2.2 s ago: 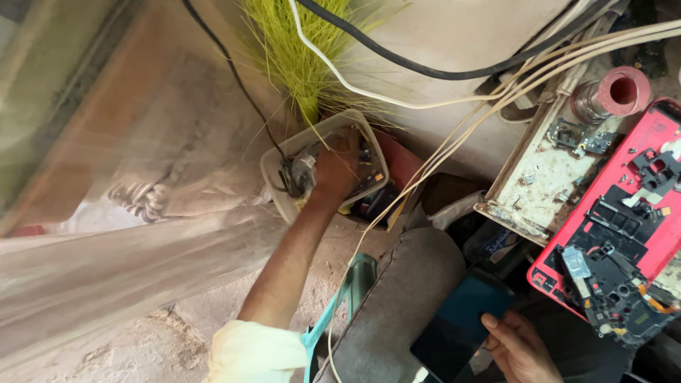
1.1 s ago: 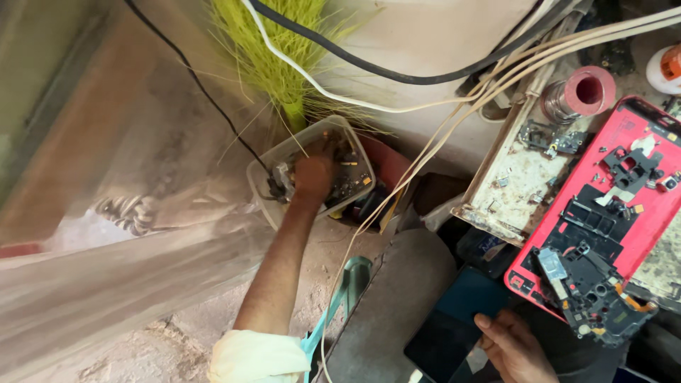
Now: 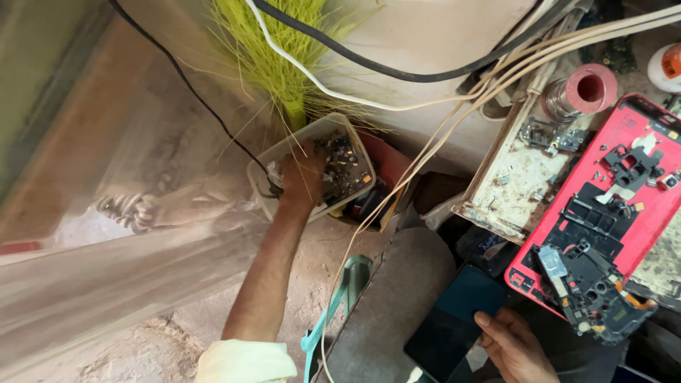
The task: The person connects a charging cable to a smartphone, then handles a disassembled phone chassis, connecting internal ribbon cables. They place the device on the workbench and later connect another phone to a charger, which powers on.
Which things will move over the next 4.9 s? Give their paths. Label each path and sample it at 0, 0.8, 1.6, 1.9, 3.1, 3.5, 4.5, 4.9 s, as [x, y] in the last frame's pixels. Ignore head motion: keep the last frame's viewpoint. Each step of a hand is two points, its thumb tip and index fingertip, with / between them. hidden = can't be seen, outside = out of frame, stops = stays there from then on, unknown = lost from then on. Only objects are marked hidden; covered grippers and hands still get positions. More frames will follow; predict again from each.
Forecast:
dark smartphone: [454, 323] [455, 324] [455, 323] [454, 323] [460, 321] [459, 324] outside outside
thin black cable: [196, 94] [175, 95] [223, 88] [194, 100] [233, 85] stops
left hand: [326, 183]/[320, 153] [312, 158]/[310, 153] [306, 181]/[295, 161] [314, 181]/[307, 165] [328, 182]/[301, 179] [364, 179]/[337, 166] outside/[490, 379] outside
right hand: [485, 318]/[491, 326] [486, 317]/[491, 326] [485, 319]/[491, 328] [484, 318]/[491, 327] [489, 318]/[488, 318] [488, 318]/[492, 322] outside outside

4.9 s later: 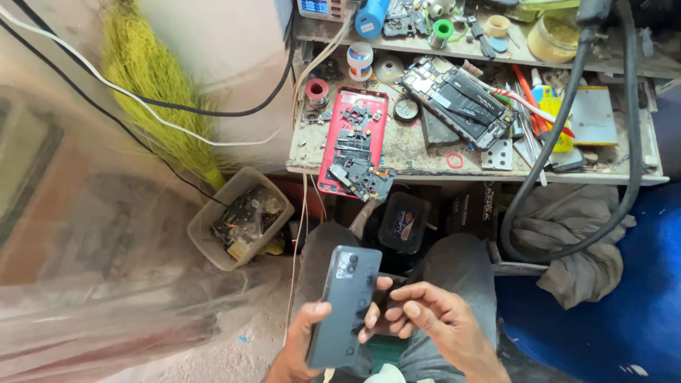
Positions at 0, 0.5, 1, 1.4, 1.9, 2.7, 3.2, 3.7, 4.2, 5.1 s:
dark smartphone: [345, 306] [351, 292] [362, 294] [366, 294] [367, 286] [349, 301] [318, 285] [319, 270] [319, 264] [324, 263]
disassembled phone chassis: [458, 101] [458, 101] [458, 101] [458, 101] [458, 101] [458, 101] [458, 101] [457, 87] [480, 64] outside
left hand: [325, 303]/[380, 284] [342, 284]/[372, 260] [387, 313]/[345, 252] [394, 320]/[339, 254] [393, 311]/[331, 247] [350, 304]/[365, 268] [306, 279]/[337, 253] [303, 279]/[345, 265] [304, 274]/[342, 257] [309, 274]/[338, 246]
right hand: [413, 307]/[396, 297] [412, 307]/[399, 298] [395, 299]/[379, 292] [392, 303]/[383, 292] [394, 292]/[380, 280] [399, 301]/[383, 293] [497, 164]/[517, 135] [487, 134]/[496, 90] [536, 96]/[537, 61] outside

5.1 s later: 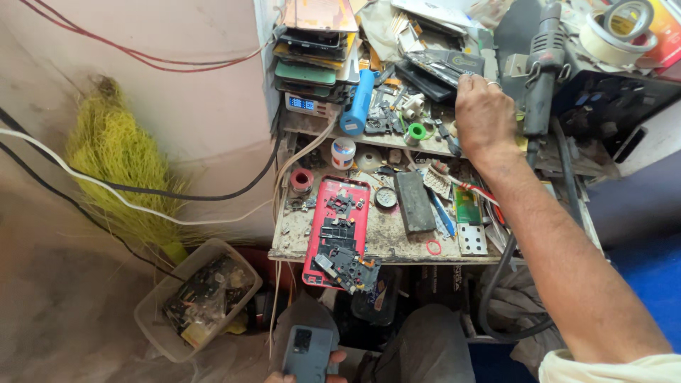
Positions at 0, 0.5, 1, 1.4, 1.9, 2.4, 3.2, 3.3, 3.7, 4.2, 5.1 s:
dark smartphone: [306, 356] [304, 360] [311, 367] outside [327, 382] outside outside outside outside outside outside
dark phone back cover: hidden hidden hidden hidden hidden hidden hidden hidden hidden outside [427, 215]
disassembled phone chassis: [441, 71] [427, 76] [433, 76] stops
white charging cable: [272, 324] [272, 324] [272, 324] [272, 324] outside outside outside stops
left hand: [292, 372]/[320, 334] [289, 375]/[320, 336] outside/[326, 341] outside/[364, 373] outside/[336, 341] outside/[298, 337] outside outside outside outside [310, 366]/[362, 352]
right hand: [469, 99]/[467, 86] [469, 98]/[464, 89] [464, 276]/[467, 252] outside outside outside outside/[363, 362] outside/[365, 365] outside/[374, 374] outside [441, 249]/[446, 243]

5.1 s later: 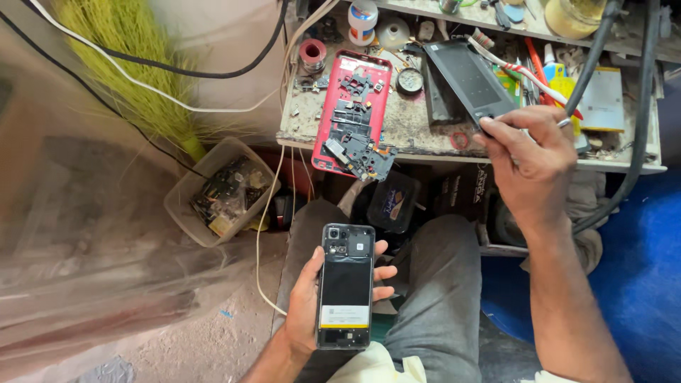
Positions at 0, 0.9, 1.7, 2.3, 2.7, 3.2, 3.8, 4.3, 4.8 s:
dark smartphone: [346, 286] [341, 283] [345, 275] [317, 258] [314, 246] [318, 247] [318, 250] [325, 256] [328, 262]
dark phone back cover: [469, 83] [487, 72] stops
red phone housing with loose parts: [352, 114] [352, 114] [352, 114] [356, 116] [411, 5] outside outside stops
left hand: [316, 244]/[371, 238] [336, 276]/[359, 242] [337, 270]/[368, 240] [313, 275]/[327, 228] [316, 263]/[320, 215] [319, 262]/[327, 216] [318, 262]/[329, 217] [318, 273]/[336, 229] [318, 275]/[344, 236]
right hand: [479, 133]/[486, 125] [616, 123]/[618, 111] [440, 193]/[442, 181] [374, 168]/[358, 171] [453, 91]/[428, 104] outside outside [588, 57]/[589, 44] [540, 117]/[541, 101]

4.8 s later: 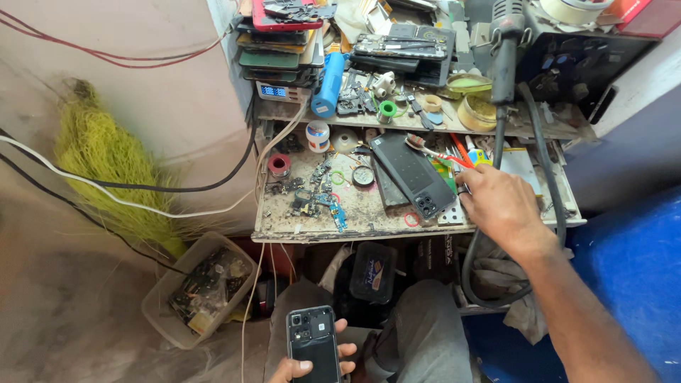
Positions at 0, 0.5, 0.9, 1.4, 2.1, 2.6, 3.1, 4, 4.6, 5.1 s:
dark smartphone: [314, 347] [315, 349] [304, 352] [306, 355] [308, 355] [306, 359] [307, 361] [325, 365] [320, 363] [319, 340]
dark phone back cover: [412, 174] [404, 169] [415, 152] [326, 214] stops
small silver screwdriver: hidden hidden hidden hidden hidden hidden [507, 148] [343, 317] [335, 321] [362, 275]
left hand: [306, 362]/[327, 317] [306, 364]/[324, 317] [294, 363]/[304, 315] [299, 369]/[312, 319] [299, 371]/[310, 319] [291, 370]/[307, 316] [296, 369]/[313, 316] [317, 360]/[346, 334] [320, 368]/[322, 311] [328, 334]/[324, 266]
right hand: [463, 194]/[462, 182] [413, 211]/[434, 173] [435, 179]/[444, 167] [359, 239]/[353, 221] [467, 195]/[466, 186] [459, 196]/[467, 187] [498, 150]/[510, 145] [358, 326]/[355, 310] [353, 332]/[346, 312] [355, 286]/[354, 270]

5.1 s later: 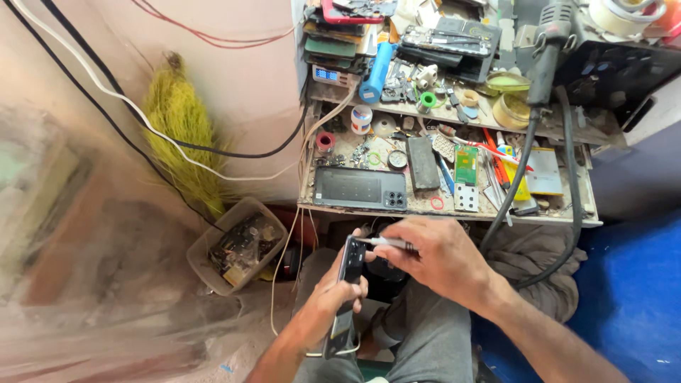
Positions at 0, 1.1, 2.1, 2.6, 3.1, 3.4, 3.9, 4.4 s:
dark smartphone: [345, 295] [340, 230] [303, 224] [323, 208] [452, 172] [457, 171] [449, 169] [453, 168]
small silver screwdriver: [392, 243] [388, 159] hidden hidden hidden hidden hidden hidden
left hand: [354, 289]/[355, 233] [350, 206]/[364, 198] [292, 192]/[328, 180] [313, 178]/[325, 164] [386, 180]/[380, 156] [359, 237]/[362, 221] [342, 358]/[342, 322] [339, 339]/[341, 329]
right hand: [384, 251]/[384, 238] [376, 172]/[371, 152] [381, 175]/[382, 174] [387, 172]/[384, 162] [469, 190]/[460, 184] [476, 186]/[477, 178] [461, 188]/[482, 181] [464, 186]/[486, 176]

